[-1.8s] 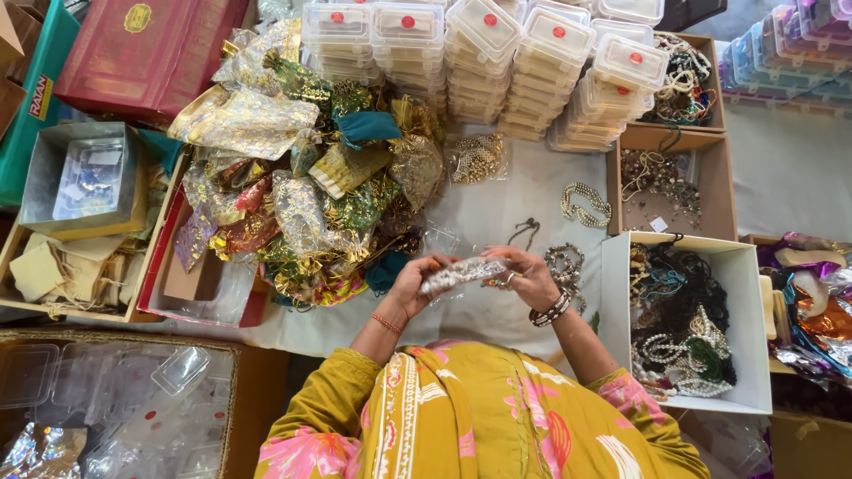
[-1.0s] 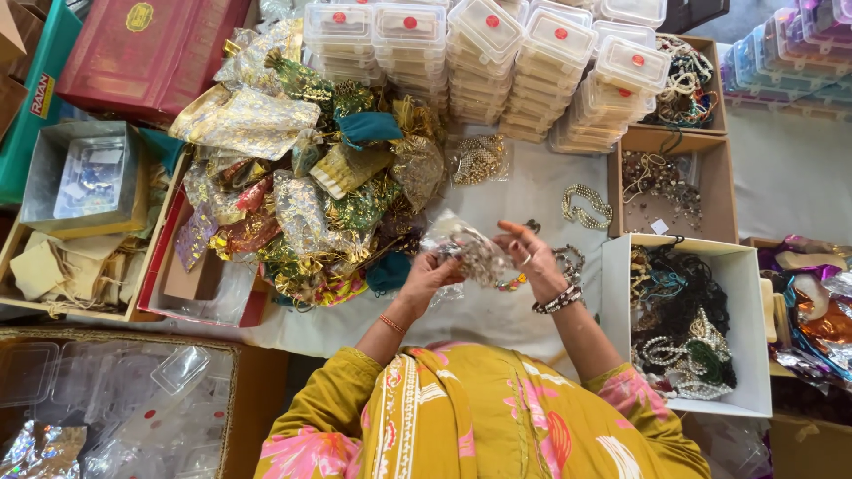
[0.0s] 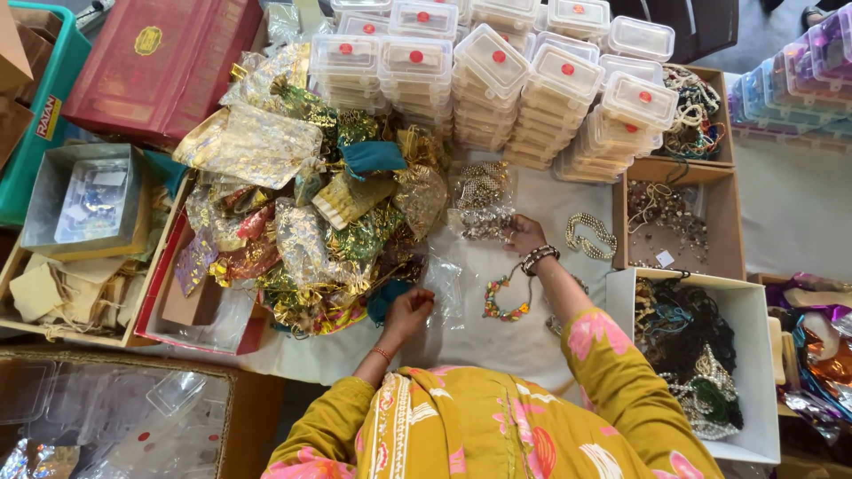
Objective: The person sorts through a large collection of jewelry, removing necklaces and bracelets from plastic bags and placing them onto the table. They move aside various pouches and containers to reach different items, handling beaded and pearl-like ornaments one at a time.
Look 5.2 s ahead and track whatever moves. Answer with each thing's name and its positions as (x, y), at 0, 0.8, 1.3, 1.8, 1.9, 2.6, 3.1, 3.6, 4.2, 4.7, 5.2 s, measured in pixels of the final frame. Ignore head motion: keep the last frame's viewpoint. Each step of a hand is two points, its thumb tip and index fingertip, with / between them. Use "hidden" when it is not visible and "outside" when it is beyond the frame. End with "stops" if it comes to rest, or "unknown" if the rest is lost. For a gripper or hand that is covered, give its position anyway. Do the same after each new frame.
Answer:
clear packet of beaded jewelry: (485, 224) (483, 192) (485, 188) (484, 197) stops
small clear plastic bag: (445, 289) (445, 289) (445, 289) (445, 289) (445, 289) (445, 289) (445, 289) (448, 290) (448, 292) (482, 288) (482, 312)
left hand: (432, 304)/(434, 296) (429, 297)/(432, 292) (427, 296)/(432, 291) (424, 300)/(427, 296) (421, 302)/(423, 297) (428, 310)/(425, 309) (433, 316)/(424, 307) (426, 305)/(424, 304) (418, 304)/(419, 297) (424, 303)/(420, 299) (452, 282)/(448, 274)
right hand: (504, 229)/(501, 224) (483, 227)/(471, 216) (478, 226)/(465, 211) (472, 289)/(479, 288) (463, 302)/(471, 299) (460, 317)/(469, 301) (457, 310)/(462, 308) (440, 294)/(444, 297) (459, 301)/(453, 301) (515, 303)/(508, 301) (509, 327)/(499, 327)

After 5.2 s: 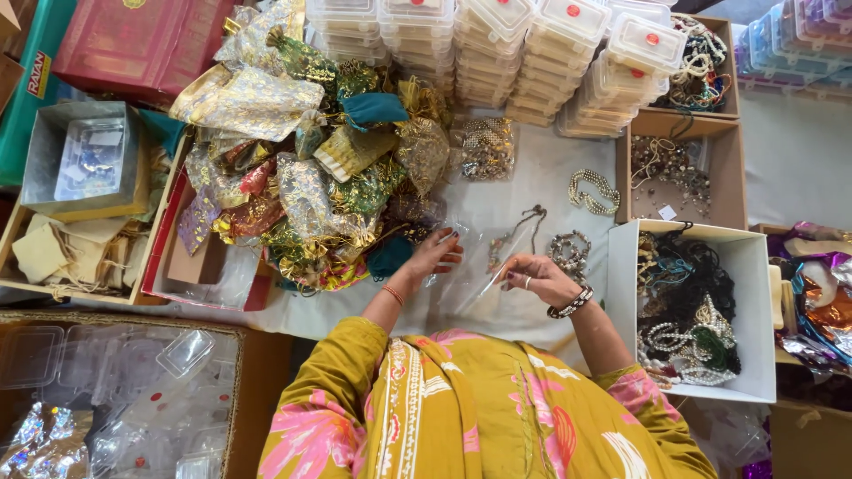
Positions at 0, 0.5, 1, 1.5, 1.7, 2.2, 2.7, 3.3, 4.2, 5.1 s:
small clear plastic bag: (485, 266) (468, 254) (455, 241) (476, 234) (469, 242) (461, 239) (464, 241) (464, 245) (461, 249) (475, 257)
bunch of silver beaded jewelry: (570, 253) (570, 253) (570, 253) (570, 253) (570, 253) (569, 269) (555, 278) (530, 259) (473, 244) (488, 258)
left hand: (455, 237)/(450, 230) (450, 231)/(455, 229) (435, 230)/(433, 225) (484, 270)/(484, 233) (458, 248)/(462, 234) (453, 249)/(461, 232) (448, 251)/(458, 214) (469, 254)/(470, 224) (469, 253)/(466, 224) (475, 270)/(485, 237)
right hand: (512, 278)/(502, 278) (511, 247)/(498, 245) (489, 253)/(483, 251) (487, 253)/(487, 253) (479, 261)/(488, 268) (552, 239)/(557, 226) (553, 300)/(547, 261) (526, 254)/(527, 237) (478, 263)/(474, 239) (490, 263)/(506, 238)

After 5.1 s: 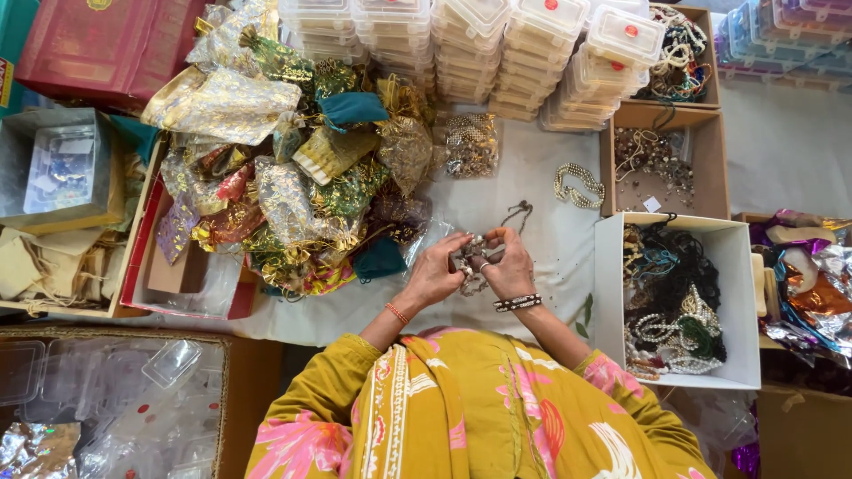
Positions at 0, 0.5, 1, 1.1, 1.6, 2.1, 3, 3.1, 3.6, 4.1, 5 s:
left hand: (461, 269)/(469, 236) (458, 265)/(466, 230) (447, 255)/(442, 221) (450, 260)/(449, 222) (452, 265)/(466, 223) (447, 271)/(483, 242) (458, 251)/(468, 243) (452, 243)/(462, 237) (443, 231)/(453, 218) (451, 236)/(443, 215) (455, 254)/(464, 247)
right hand: (476, 261)/(490, 236) (476, 258)/(476, 245) (481, 270)/(482, 249) (472, 267)/(477, 251) (502, 251)/(498, 240) (499, 260)/(491, 235) (493, 254)/(485, 247) (493, 254)/(488, 249) (500, 240)/(489, 238) (501, 242)/(490, 241) (497, 252)/(495, 244)

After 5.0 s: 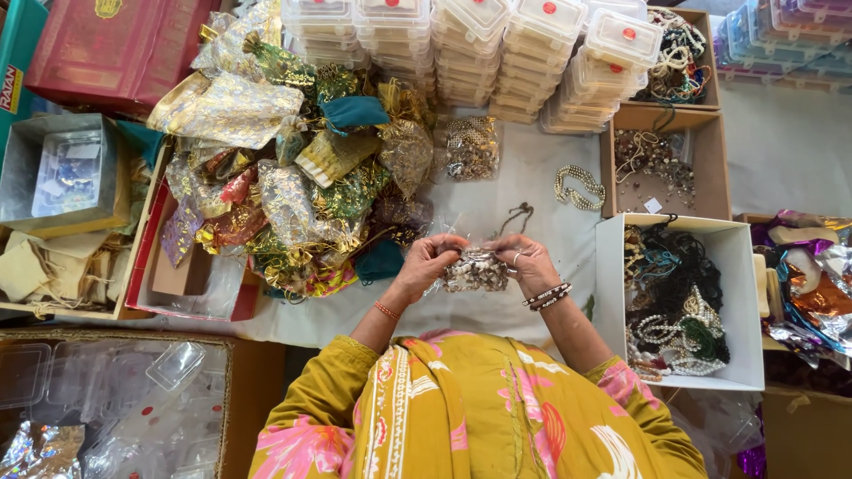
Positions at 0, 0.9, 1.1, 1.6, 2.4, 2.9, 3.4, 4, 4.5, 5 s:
small clear plastic bag: (475, 265) (461, 251) (463, 254) (474, 269) (459, 230) (483, 208) (462, 180) (462, 165) stops
bunch of silver beaded jewelry: (475, 271) (461, 251) (463, 255) (474, 272) (463, 233) (483, 208) (462, 182) (462, 168) stops
left hand: (458, 256)/(467, 249) (421, 239)/(424, 240) (423, 245)/(427, 243) (454, 254)/(462, 258) (443, 240)/(446, 237) (417, 255)/(418, 247) (410, 264)/(413, 259) (411, 261)/(415, 256) (412, 262)/(416, 257) (421, 268)/(422, 260)
right hand: (500, 254)/(498, 246) (509, 277)/(494, 256) (491, 271)/(486, 246) (500, 248)/(490, 247) (486, 252)/(483, 240) (507, 219)/(504, 209) (485, 186)/(486, 179) (469, 201)/(455, 190) (468, 193)/(454, 181) (478, 248)/(472, 242)

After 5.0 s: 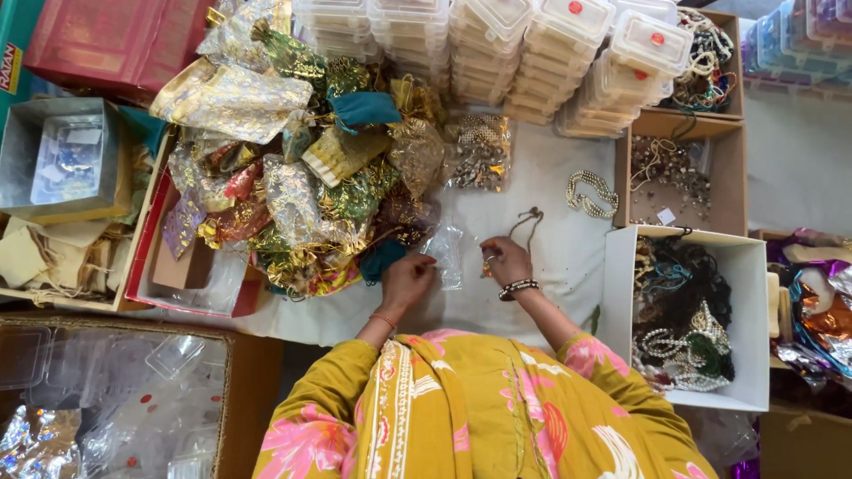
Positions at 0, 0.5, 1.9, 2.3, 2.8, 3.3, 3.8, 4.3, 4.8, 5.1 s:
small clear plastic bag: (445, 255) (445, 255) (435, 258) (450, 257) (475, 257) (465, 264) (461, 236) (463, 243) (458, 263) (462, 260)
left hand: (430, 268)/(430, 260) (436, 271)/(435, 271) (430, 271)/(429, 260) (422, 267)/(426, 255) (423, 267)/(425, 255) (445, 243)/(451, 238) (442, 253)/(438, 244) (444, 253)/(408, 227) (466, 259)/(466, 250) (452, 256)/(457, 243)
right hand: (489, 252)/(483, 245) (469, 264)/(467, 265) (440, 251)/(439, 258) (450, 260)/(446, 265) (506, 259)/(499, 261) (503, 255)/(488, 259) (502, 247)/(496, 244) (493, 246)/(494, 250) (468, 269)/(475, 266) (476, 260)/(474, 264)

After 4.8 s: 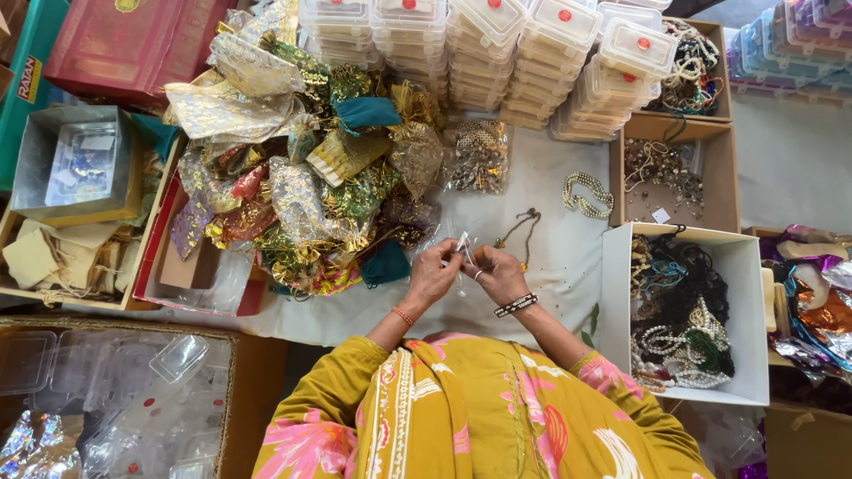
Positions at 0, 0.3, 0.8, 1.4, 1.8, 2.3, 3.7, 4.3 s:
small clear plastic bag: (455, 250) (458, 249) (451, 254) (445, 240) (440, 240) (448, 245) (455, 246) (451, 260)
pearl bead necklace: (587, 196) (587, 196) (587, 196) (569, 191) (549, 231) (511, 232) (456, 254) (452, 262)
left hand: (465, 254)/(465, 246) (450, 252)/(456, 240) (438, 251)/(446, 242) (424, 256)/(443, 247) (428, 260)/(451, 246) (455, 261)/(450, 238) (451, 265)/(456, 231) (431, 255)/(456, 226)
right hand: (467, 265)/(474, 262) (474, 256)/(473, 260) (468, 266)/(466, 267) (557, 214)/(563, 189) (558, 245)/(554, 238) (519, 232)/(519, 221) (469, 262)/(469, 253) (500, 249)/(491, 226)

